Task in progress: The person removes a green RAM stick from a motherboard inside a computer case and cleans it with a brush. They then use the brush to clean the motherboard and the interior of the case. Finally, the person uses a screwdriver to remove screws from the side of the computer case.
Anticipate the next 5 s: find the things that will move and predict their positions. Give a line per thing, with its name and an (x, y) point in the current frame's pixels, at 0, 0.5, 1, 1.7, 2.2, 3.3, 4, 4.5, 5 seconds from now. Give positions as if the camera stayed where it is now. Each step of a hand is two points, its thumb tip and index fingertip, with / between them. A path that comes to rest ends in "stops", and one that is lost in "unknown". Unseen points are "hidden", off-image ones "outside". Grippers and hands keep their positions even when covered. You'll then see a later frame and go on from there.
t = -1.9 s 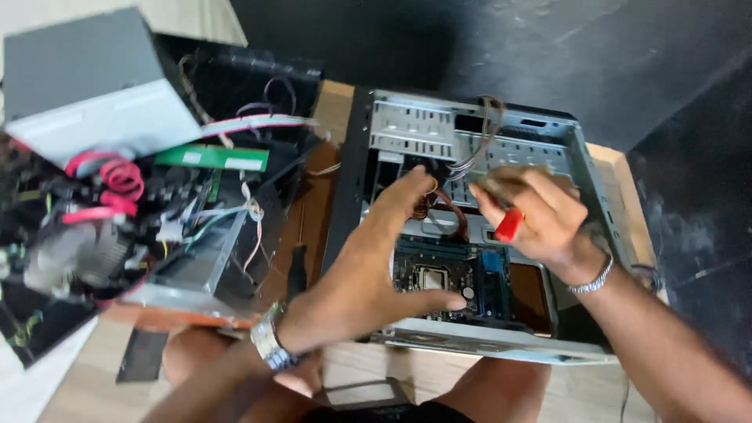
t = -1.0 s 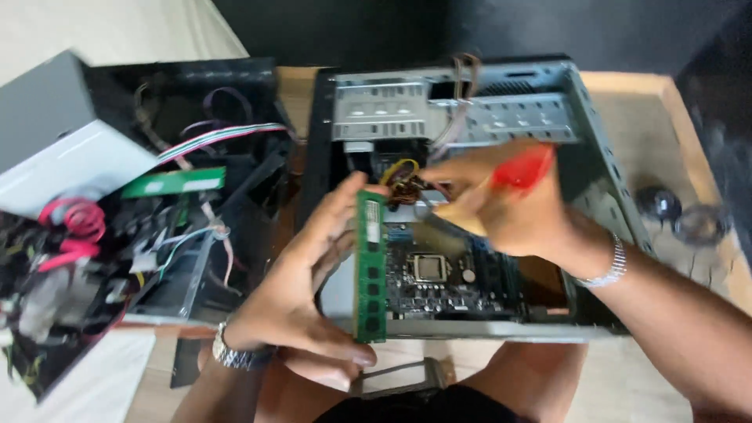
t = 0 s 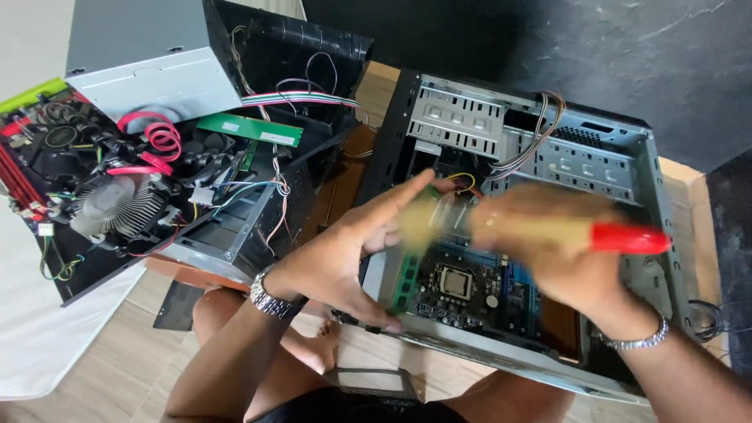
green RAM stick: (412, 256) (417, 247) (411, 242) (408, 242) (405, 249) (413, 255) (415, 255) (418, 269) (401, 281)
wooden paintbrush with red tip: (531, 231) (504, 263) (504, 270) (508, 314) (499, 345) (535, 230) (542, 234) (567, 240) (567, 238)
left hand: (394, 331)/(422, 169) (398, 332)/(419, 165) (386, 327)/(413, 156) (378, 335)/(419, 172) (362, 342)/(420, 179) (430, 332)/(427, 174) (428, 332)/(426, 181) (405, 364)/(415, 161) (383, 346)/(401, 170)
right hand: (487, 253)/(491, 218) (468, 269)/(469, 245) (465, 277)/(463, 254) (465, 298)/(456, 286) (466, 306)/(448, 296) (468, 253)/(467, 245) (478, 264)/(466, 255) (506, 264)/(511, 227) (503, 267)/(505, 229)

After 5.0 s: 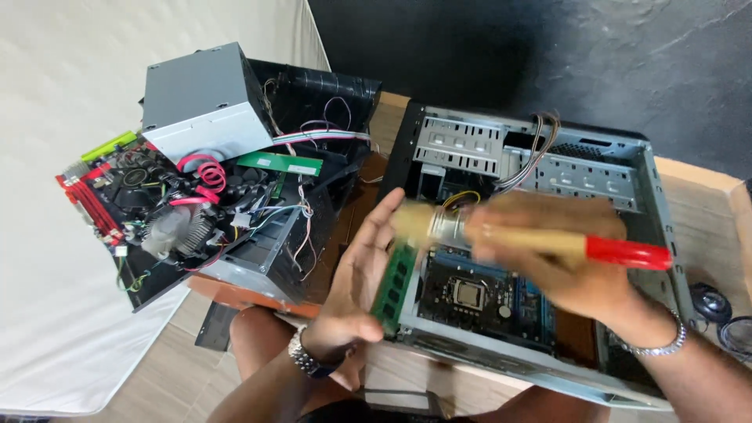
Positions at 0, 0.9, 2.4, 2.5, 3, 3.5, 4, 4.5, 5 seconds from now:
green RAM stick: (397, 280) (378, 257) (413, 244) (426, 247) (424, 264) (428, 277) (299, 222) (289, 185) (270, 181)
wooden paintbrush with red tip: (531, 240) (528, 264) (538, 282) (533, 295) (536, 295) (520, 312) (512, 278) (488, 298) (495, 284)
left hand: (379, 326)/(398, 192) (344, 285)/(379, 202) (378, 259)/(434, 215) (381, 262)/(439, 214) (423, 321)/(411, 194) (443, 349)/(429, 212) (341, 265)/(272, 167) (321, 202)/(254, 180) (317, 172)/(264, 185)
right hand: (483, 267)/(481, 235) (493, 279)/(493, 250) (467, 289)/(471, 261) (483, 293)/(477, 262) (489, 308)/(484, 291) (537, 292)/(483, 285) (474, 271)/(479, 256) (462, 293)/(462, 287) (465, 274)/(473, 266)

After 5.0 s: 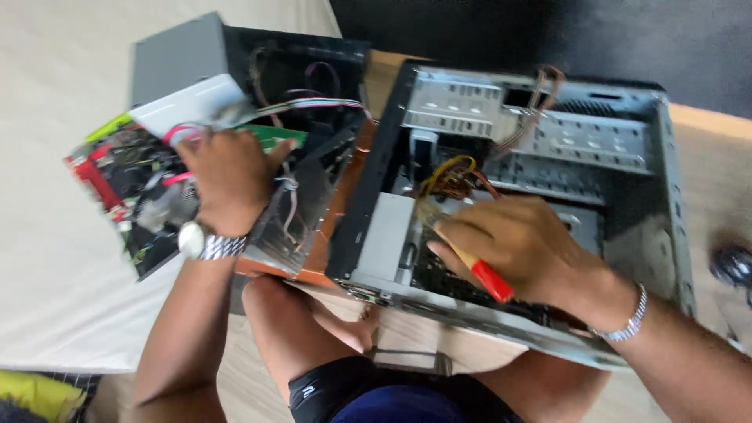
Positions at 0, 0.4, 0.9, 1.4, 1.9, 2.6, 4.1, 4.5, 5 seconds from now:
wooden paintbrush with red tip: (465, 253) (504, 191) (469, 219) (453, 276) (464, 279) (467, 276) (450, 279) stops
power cable bundle with black connector: (488, 188) hidden hidden hidden (505, 184) (498, 177) (520, 189) (534, 184) (522, 176)
left hand: (301, 144)/(250, 159) (413, 248)/(403, 211) (426, 276)/(427, 223) (424, 243)/(439, 233) (441, 246)/(442, 247) (440, 244)/(440, 244) (430, 243)/(427, 247) (434, 243)/(430, 251) (431, 245)/(428, 244)
right hand: (435, 243)/(444, 235) (476, 179)/(484, 172) (436, 218)/(442, 221) (453, 240)/(445, 217) (509, 228)/(515, 229) (511, 222)/(513, 221) (537, 234)/(536, 231) (542, 224)/(540, 222) (560, 229)/(556, 230)

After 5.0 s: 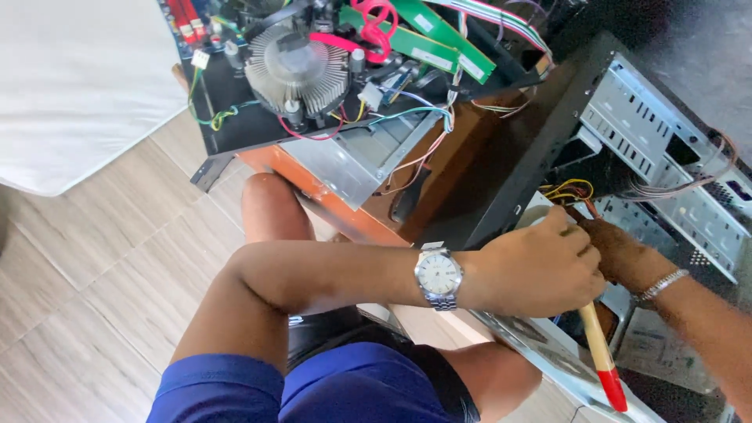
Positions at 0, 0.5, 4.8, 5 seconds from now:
wooden paintbrush with red tip: (592, 329) (640, 328) outside outside
power cable bundle with black connector: (591, 211) (631, 250) (665, 233) (675, 230)
left hand: (579, 281)/(576, 279) (589, 270)/(622, 262) (671, 261)/(659, 261) (681, 268)/(681, 271)
right hand: (599, 276)/(594, 275) (615, 279)/(615, 229) outside outside

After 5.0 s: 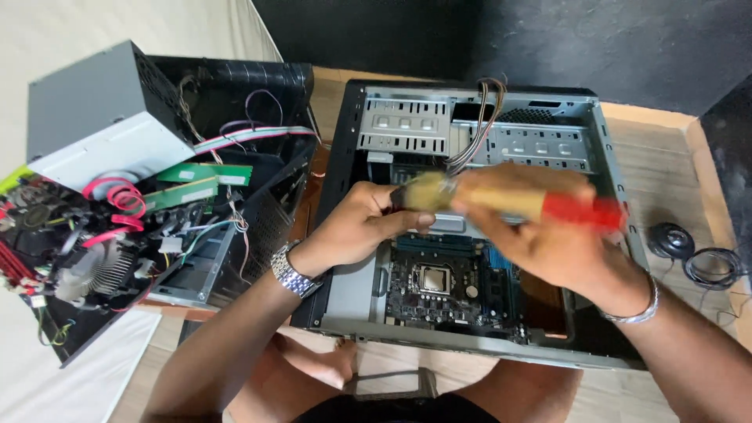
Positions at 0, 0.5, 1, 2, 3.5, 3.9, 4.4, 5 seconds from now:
wooden paintbrush with red tip: (513, 201) (518, 237) (531, 233) (559, 213) (520, 123) (565, 335) (481, 371) (375, 416)
open computer case: (472, 221) (472, 221) (472, 221) (472, 221) (472, 221) (468, 217) (476, 189) (498, 206)
power cable bundle with black connector: (407, 197) (406, 192) (417, 201) (432, 197) (495, 193) stops
left hand: (426, 222)/(435, 222) (421, 213)/(430, 201) (406, 213)/(429, 192) (421, 204)/(430, 193) (390, 338)/(411, 295) (365, 335)/(361, 317) (431, 320)/(420, 314) (330, 289)/(311, 270)
right hand: (465, 207)/(463, 195) (461, 239)/(456, 220) (497, 235)/(478, 208) (480, 206)/(479, 196) (516, 137)/(521, 113) (565, 384)/(554, 329) unknown

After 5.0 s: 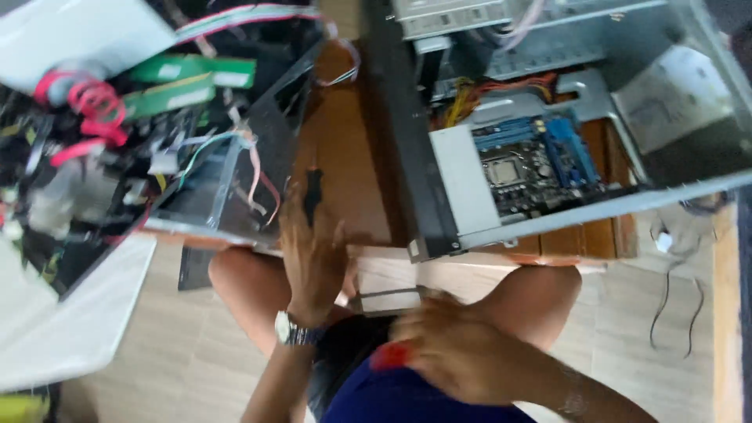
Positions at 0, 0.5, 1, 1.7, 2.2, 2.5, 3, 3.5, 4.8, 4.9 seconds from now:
wooden paintbrush with red tip: (405, 343) (359, 212) (355, 203) stops
black and red screwdriver: (314, 179) (297, 231) (428, 321) (640, 215) (551, 333) (576, 327) (579, 322) (592, 314) stops
open computer case: (552, 106) (552, 106) (552, 106) (564, 112) (528, 95) stops
left hand: (345, 216)/(322, 195) (298, 274)/(287, 261) (408, 372)/(406, 340) (515, 235)/(511, 221) (542, 327)/(544, 296) (553, 250)/(568, 260) (547, 243)/(561, 258) (578, 284)/(582, 282) (595, 334)/(608, 293) (592, 327)/(601, 297)
right hand: (415, 363)/(387, 356) (351, 240)/(350, 212) (415, 362)/(445, 315) (616, 233)/(607, 222) (551, 351)/(552, 323) (576, 354)/(564, 321) (598, 350)/(571, 322) (594, 337)/(613, 320) (596, 366)/(628, 340) (607, 370)/(625, 331)

